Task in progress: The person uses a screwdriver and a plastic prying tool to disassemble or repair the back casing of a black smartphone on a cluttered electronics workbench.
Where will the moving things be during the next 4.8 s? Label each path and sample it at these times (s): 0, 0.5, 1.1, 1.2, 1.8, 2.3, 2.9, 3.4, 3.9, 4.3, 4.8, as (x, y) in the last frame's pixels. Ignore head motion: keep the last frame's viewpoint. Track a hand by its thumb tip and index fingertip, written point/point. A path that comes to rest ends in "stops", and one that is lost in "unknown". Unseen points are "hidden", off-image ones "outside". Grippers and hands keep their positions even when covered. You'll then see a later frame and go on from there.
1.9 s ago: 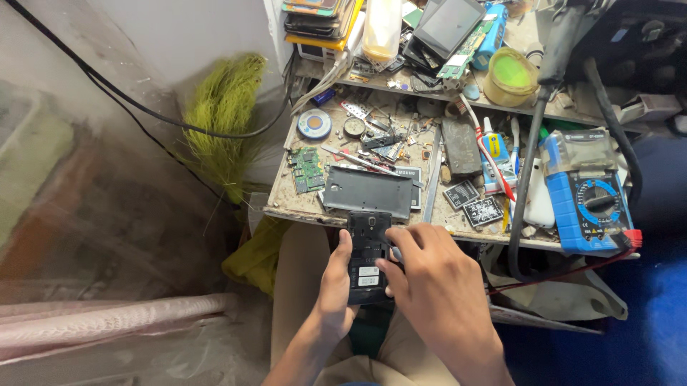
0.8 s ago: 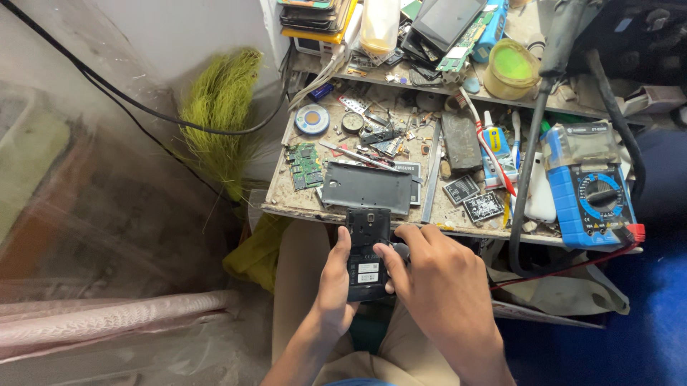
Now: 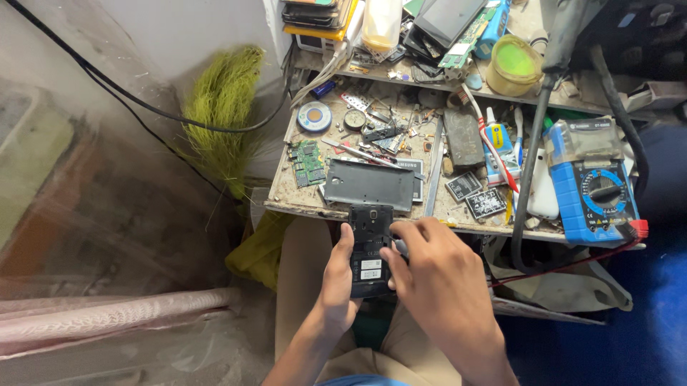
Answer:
grey precision screwdriver: (400, 247) (406, 248) (413, 253) (410, 254) (419, 253) (417, 253) (415, 253) (426, 253) (411, 256) (410, 251) (412, 250)
left hand: (343, 227)/(381, 235) (342, 226)/(388, 240) (343, 228)/(387, 240) (344, 227)/(388, 241) (344, 228)/(389, 241) (346, 228)/(388, 242) (344, 227)/(391, 244) (346, 226)/(392, 244) (344, 226)/(390, 241) stops
right hand: (388, 254)/(398, 230) (389, 248)/(400, 235) (398, 250)/(407, 248) (397, 255)/(402, 250) (398, 244)/(414, 248) (399, 260)/(401, 252) (407, 255)/(416, 248) (403, 245)/(433, 264) (407, 258)/(403, 244) (390, 251)/(407, 238) (394, 247)/(410, 237)

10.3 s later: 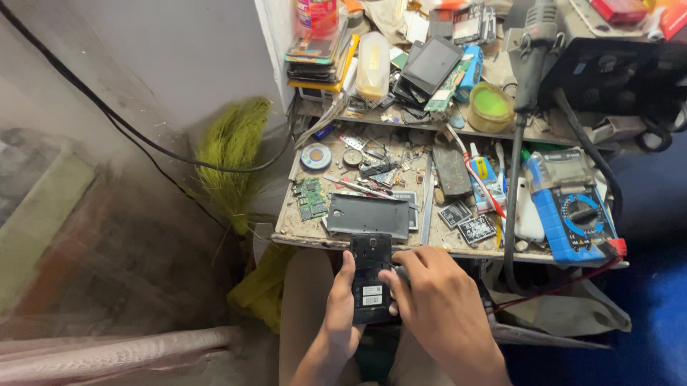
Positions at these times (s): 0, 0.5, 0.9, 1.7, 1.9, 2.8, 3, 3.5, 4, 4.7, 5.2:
black smartphone with open back: (371, 279) (372, 279) (371, 281) (369, 281) (369, 283) (352, 339) (348, 330) (361, 328) (350, 330) (337, 272) (342, 261)
grey precision screwdriver: (401, 273) (403, 275) (408, 279) (408, 278) (406, 282) (421, 229) (418, 231) (407, 207) (447, 236) (446, 370) (467, 332)
left hand: (345, 252)/(384, 264) (344, 256)/(385, 264) (343, 254)/(388, 269) (342, 257)/(387, 270) (340, 257)/(386, 270) (318, 321)/(374, 332) (322, 311)/(361, 317) (342, 307)/(373, 316) (325, 309)/(368, 321) (298, 257)/(349, 246) (299, 249)/(351, 237)
right hand: (385, 276)/(398, 260) (391, 284)/(399, 264) (398, 282)/(402, 273) (394, 282)/(398, 263) (397, 285)/(394, 266) (404, 207)/(407, 227) (398, 206)/(398, 211) (388, 213)/(387, 207) (435, 247)/(410, 211) (437, 380)/(434, 342) (458, 338)/(462, 318)

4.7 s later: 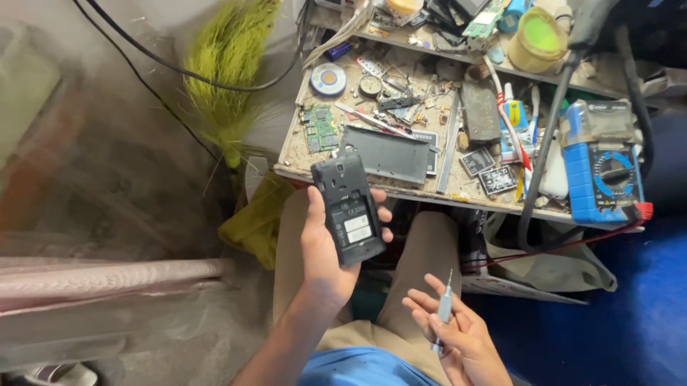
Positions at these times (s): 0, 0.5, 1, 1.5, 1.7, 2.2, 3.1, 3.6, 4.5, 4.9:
black smartphone with open back: (349, 209) (356, 197) (364, 201) (367, 204) (367, 203) (368, 203) (367, 208) (375, 211) stops
grey precision screwdriver: (443, 312) (475, 280) (423, 270) (407, 262) (411, 262) (413, 256) (410, 248) (411, 251) (395, 250) (389, 250)
left hand: (307, 189)/(364, 183) (309, 180)/(368, 173) (319, 180)/(376, 172) (326, 179)/(391, 189) (327, 180)/(391, 188) (322, 189)/(374, 180) (328, 191)/(373, 190) (340, 193)/(382, 196) (342, 192)/(395, 205) (344, 191)/(394, 205)
right hand: (434, 321)/(433, 286) (466, 284)/(471, 266) (415, 279)/(427, 258) (398, 268)/(404, 248) (401, 265)/(406, 248) (409, 249)/(412, 246) (400, 254)/(397, 235) (395, 239)/(408, 242) (382, 256)/(389, 226) (389, 238)/(402, 246)

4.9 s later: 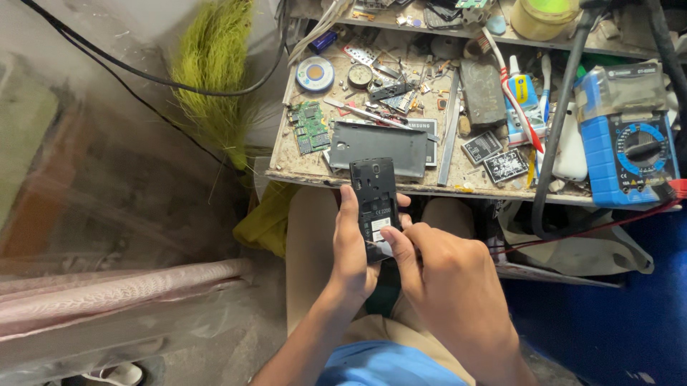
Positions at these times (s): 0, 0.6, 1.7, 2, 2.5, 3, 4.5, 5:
left hand: (339, 188)/(396, 198) (339, 188)/(397, 199) (332, 184)/(385, 192) (330, 182)/(383, 190) (331, 181)/(386, 192) (329, 183)/(389, 198) (328, 182)/(384, 195) (329, 185)/(384, 196)
right hand: (388, 237)/(404, 244) (380, 260)/(388, 247) (371, 253)/(385, 246) (370, 261)/(377, 250) (365, 254)/(382, 240) (369, 263)/(366, 248) (363, 259)/(375, 238) (368, 266)/(367, 256)

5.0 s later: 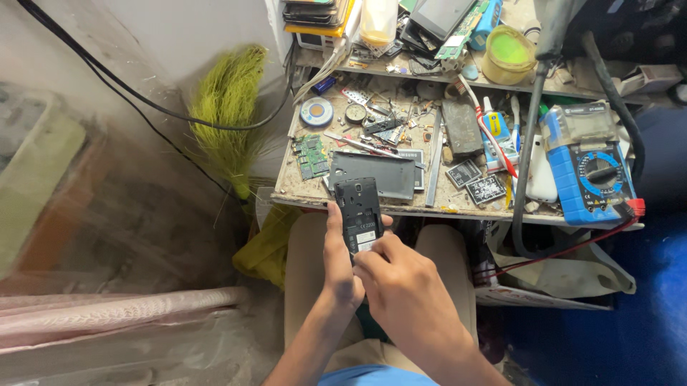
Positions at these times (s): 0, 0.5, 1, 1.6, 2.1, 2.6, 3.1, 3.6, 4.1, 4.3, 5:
grey precision screwdriver: (370, 262) (370, 264) (377, 262) (385, 261) (369, 266) (369, 264) (370, 262) (367, 264) (365, 266) (366, 263) hidden
right hand: (362, 275)/(361, 266) (355, 268)/(367, 261) (362, 273)/(360, 265) (361, 259)/(376, 252) (371, 273)/(362, 258) (351, 265)/(353, 252) (357, 266)/(364, 252) (370, 292)/(349, 274) (350, 274)/(364, 263) (355, 267)/(367, 261) (365, 283)/(350, 267)

